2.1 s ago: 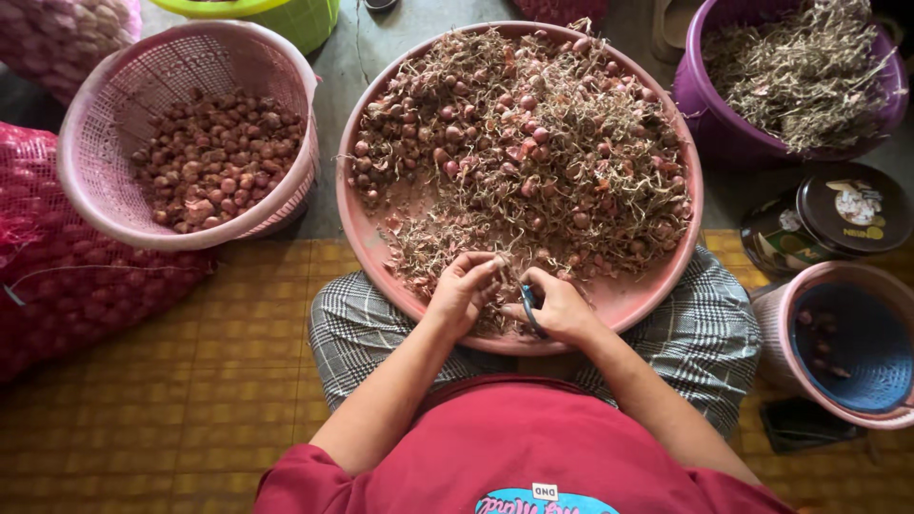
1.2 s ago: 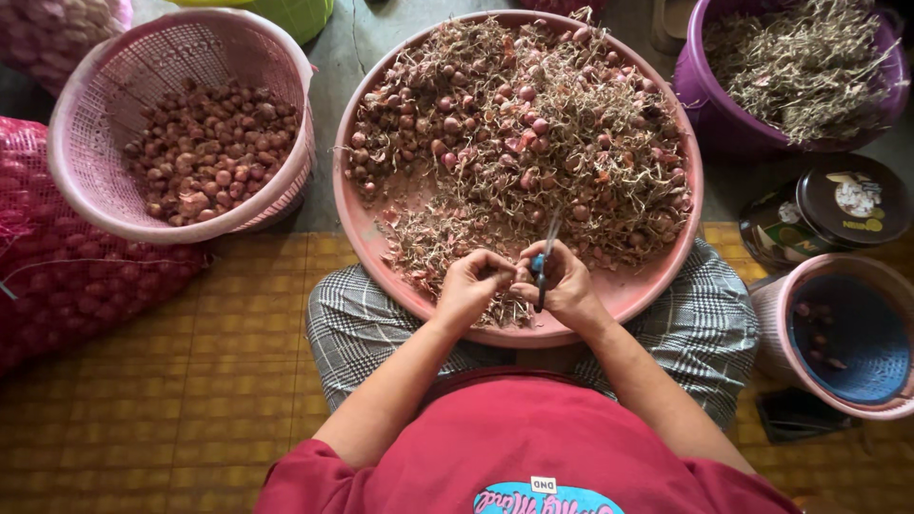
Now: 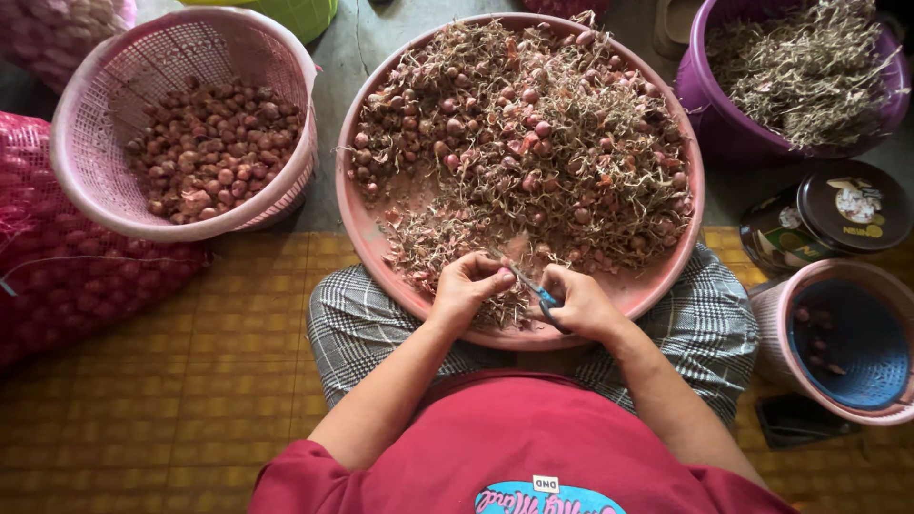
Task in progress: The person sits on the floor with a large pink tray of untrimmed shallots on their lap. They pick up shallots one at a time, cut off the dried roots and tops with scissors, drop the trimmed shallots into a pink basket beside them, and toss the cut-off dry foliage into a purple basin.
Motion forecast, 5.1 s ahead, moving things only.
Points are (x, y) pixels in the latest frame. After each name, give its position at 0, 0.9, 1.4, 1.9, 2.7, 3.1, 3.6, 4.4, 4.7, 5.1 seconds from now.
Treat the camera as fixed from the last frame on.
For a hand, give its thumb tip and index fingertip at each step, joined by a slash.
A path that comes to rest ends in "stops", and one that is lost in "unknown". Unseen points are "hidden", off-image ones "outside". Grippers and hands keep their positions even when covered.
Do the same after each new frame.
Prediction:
blue-handled scissors: (544, 296) (547, 269) (537, 286) (603, 260) (571, 266) (566, 281) (600, 254) (563, 263) (575, 265) (560, 294)
left hand: (508, 277)/(502, 271) (485, 224)/(479, 214) (511, 265)/(509, 259) (517, 246)/(523, 239) (531, 260)/(532, 254) (537, 259)/(527, 254) (302, 125)/(204, 102) (532, 270)/(532, 267) (522, 263)/(520, 258) (524, 270)/(524, 268)
right hand: (527, 314)/(543, 298) (526, 291)/(543, 267) (518, 303)/(535, 286) (577, 265)/(588, 256) (551, 292)/(567, 263) (543, 298)/(561, 280) (577, 270)/(595, 247) (540, 278)/(551, 252) (547, 284)/(568, 263) (539, 315)/(560, 297)

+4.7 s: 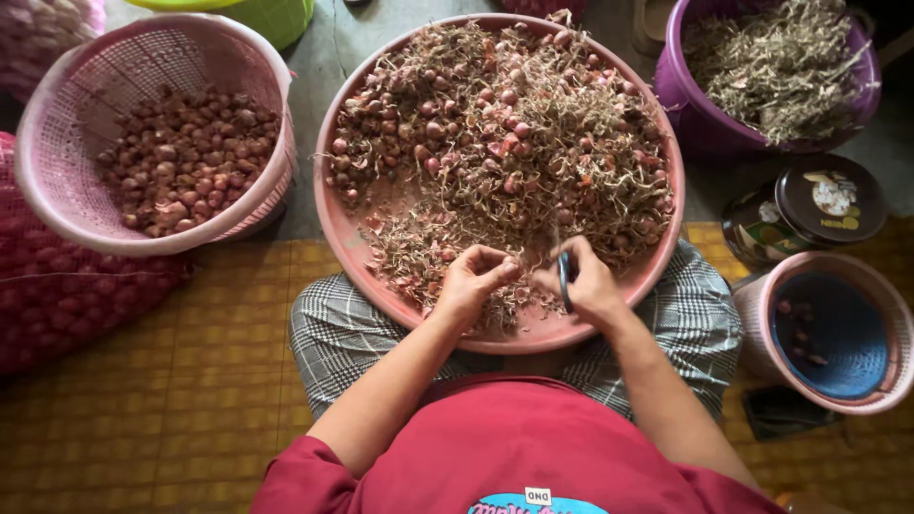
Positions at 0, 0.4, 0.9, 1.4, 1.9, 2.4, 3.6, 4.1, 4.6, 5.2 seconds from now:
blue-handled scissors: (563, 264) (549, 293) (552, 289) (541, 294) (559, 251) (558, 252) (545, 237) (542, 257) (554, 290) (567, 274)
small red shallot: (511, 263) (513, 275) (508, 262) (509, 270) (501, 280) (518, 263) hidden hidden hidden hidden
small red shallot: hidden hidden hidden hidden hidden hidden (526, 237) (521, 254) (518, 259) hidden
left hand: (509, 264)/(508, 259) (512, 271)/(512, 268) (493, 255)/(498, 244) (503, 262)/(502, 257) (502, 262)/(502, 257) (505, 258)/(509, 251) (504, 260)/(509, 256) (511, 262)/(511, 260) (511, 261)/(511, 259) (456, 215)/(448, 208)
right hand: (535, 284)/(556, 262) (528, 315)/(549, 296) (526, 312)/(551, 286) (516, 310)/(533, 296) (555, 256)/(558, 234) (528, 276)/(547, 251) (519, 252)/(533, 223) (521, 273)/(534, 245) (535, 312)/(556, 286) (542, 297)/(560, 276)

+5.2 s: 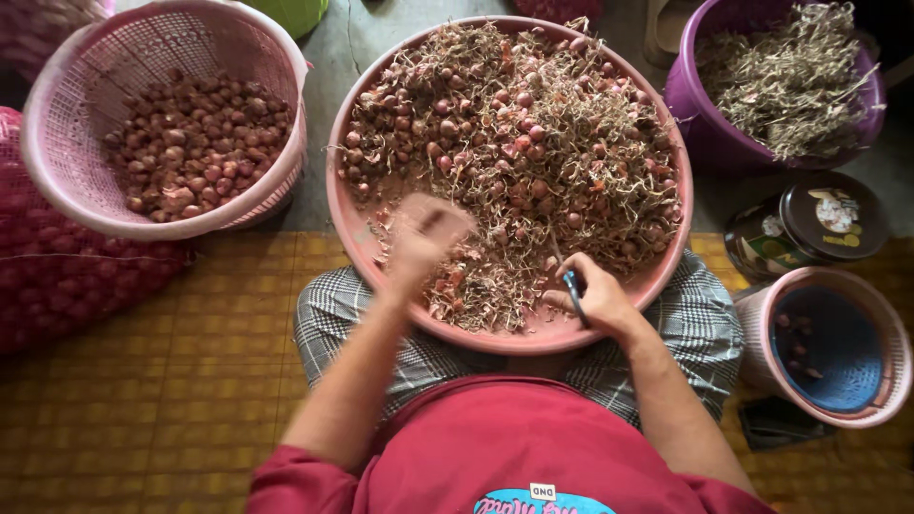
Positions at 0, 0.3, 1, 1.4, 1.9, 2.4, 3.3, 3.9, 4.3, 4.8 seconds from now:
blue-handled scissors: (570, 278) (571, 267) (402, 187) (402, 205) (457, 240) (537, 259) (496, 311) (452, 264) (454, 258) (459, 260)
bunch of dry shallot trimmings: (457, 281) (457, 281) (440, 266) (463, 278) (589, 253) (627, 220) (774, 78) stops
left hand: (465, 214)/(458, 207) (419, 203)/(389, 160) (399, 168)/(415, 161) (400, 185)/(417, 178) (453, 215)/(468, 216) (543, 239)/(561, 231) (506, 279)/(514, 290) (449, 213)/(458, 226) (458, 201)/(461, 211) (466, 203)/(467, 213)
right hand: (544, 300)/(562, 280) (537, 278)/(570, 258) (450, 307)/(452, 251) (465, 331)/(451, 292) (587, 219)/(579, 202) (614, 178)/(597, 166) (713, 72)/(742, 48) (599, 215)/(634, 169) (512, 189)/(527, 162) (522, 149)/(554, 106)

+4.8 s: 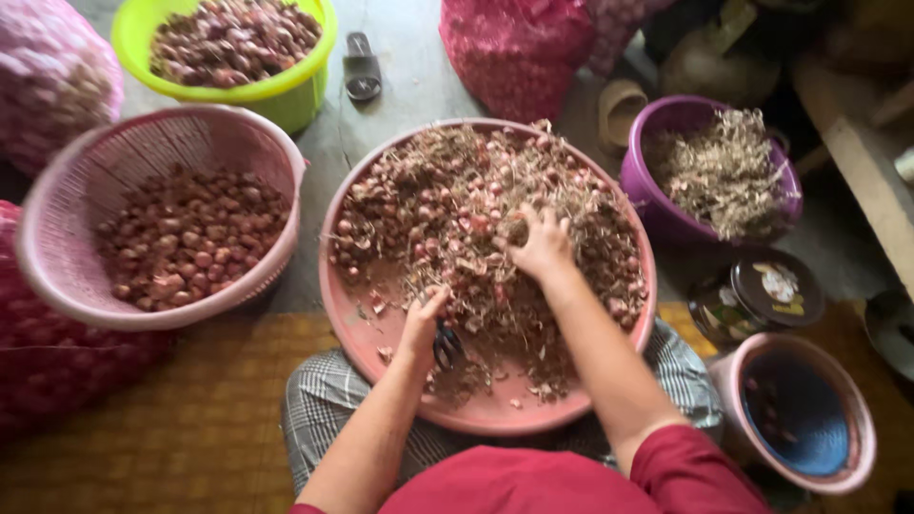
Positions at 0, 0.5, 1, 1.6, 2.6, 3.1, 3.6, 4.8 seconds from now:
blue-handled scissors: (443, 337) (449, 331) (457, 322) (513, 312) (523, 356) (559, 323) (559, 344) (555, 337)
left hand: (448, 282)/(449, 291) (446, 277)/(451, 293) (453, 274)/(469, 269) (475, 296)/(500, 279) (494, 335)/(487, 325) (500, 301)/(498, 301) (512, 284)/(506, 278) (512, 324)/(507, 318)
right hand: (497, 233)/(524, 196) (561, 195)/(561, 171) (478, 316)/(477, 297) (483, 325)/(500, 298) (505, 374)/(519, 353) (536, 332)/(540, 321) (536, 351)/(542, 342) (535, 343)/(540, 339)

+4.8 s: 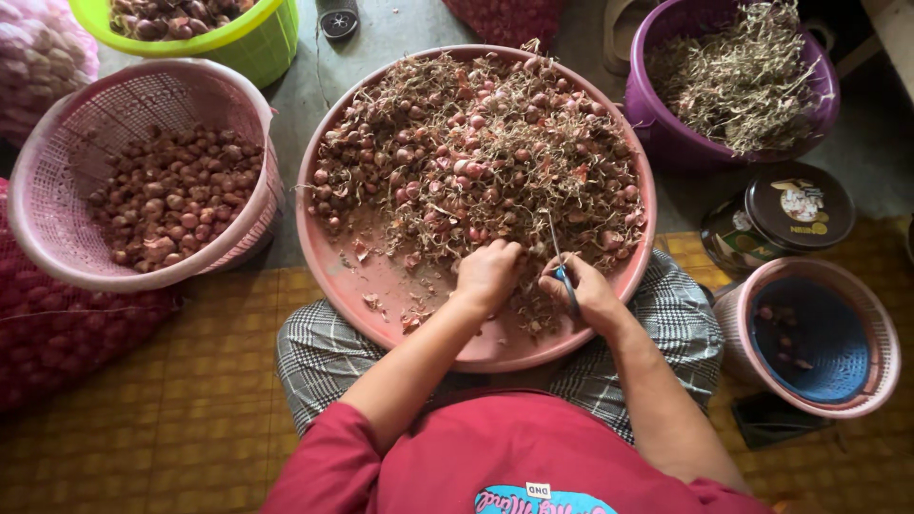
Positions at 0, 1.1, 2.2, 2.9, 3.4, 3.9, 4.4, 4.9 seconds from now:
blue-handled scissors: (561, 274) (530, 296) (529, 267) (557, 253) (546, 266) (516, 273) (508, 297) (531, 282)
small red shallot: hidden hidden hidden hidden hidden (486, 288) (471, 273) (437, 260)
left hand: (518, 265)/(512, 259) (505, 287)/(496, 278) (498, 285)/(499, 273) (304, 175)/(234, 139) (476, 279)/(477, 264) (485, 288)/(480, 275) (474, 275)/(467, 265) (452, 262)/(446, 262)
right hand: (540, 282)/(546, 277) (513, 320)/(522, 307) (505, 290)/(512, 259) (534, 267)/(546, 244) (523, 280)/(532, 258) (496, 287)/(506, 261) (492, 323)/(508, 304) (505, 301)/(516, 288)

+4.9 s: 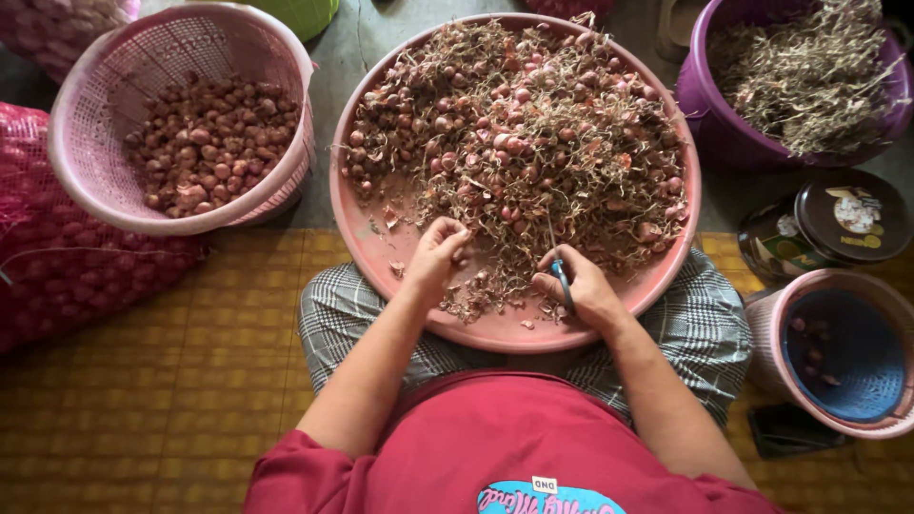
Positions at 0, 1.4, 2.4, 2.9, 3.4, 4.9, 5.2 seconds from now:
blue-handled scissors: (557, 267) (564, 276) (546, 283) (562, 267) (560, 266) (528, 266) (531, 267)
pale pink shallot: hidden hidden hidden hidden (501, 158) (489, 232) (491, 234)
left hand: (479, 239)/(473, 239) (507, 215)/(502, 211) (506, 249)/(506, 243) (504, 193)/(495, 196) (503, 163)/(488, 147) (498, 239)/(483, 230) (498, 239)/(486, 231)
right hand: (529, 284)/(540, 272) (539, 289)/(547, 282) (525, 301)/(536, 294) (535, 279)/(545, 275) (537, 277)/(544, 273) (501, 282)/(525, 272) (504, 276)/(525, 272)

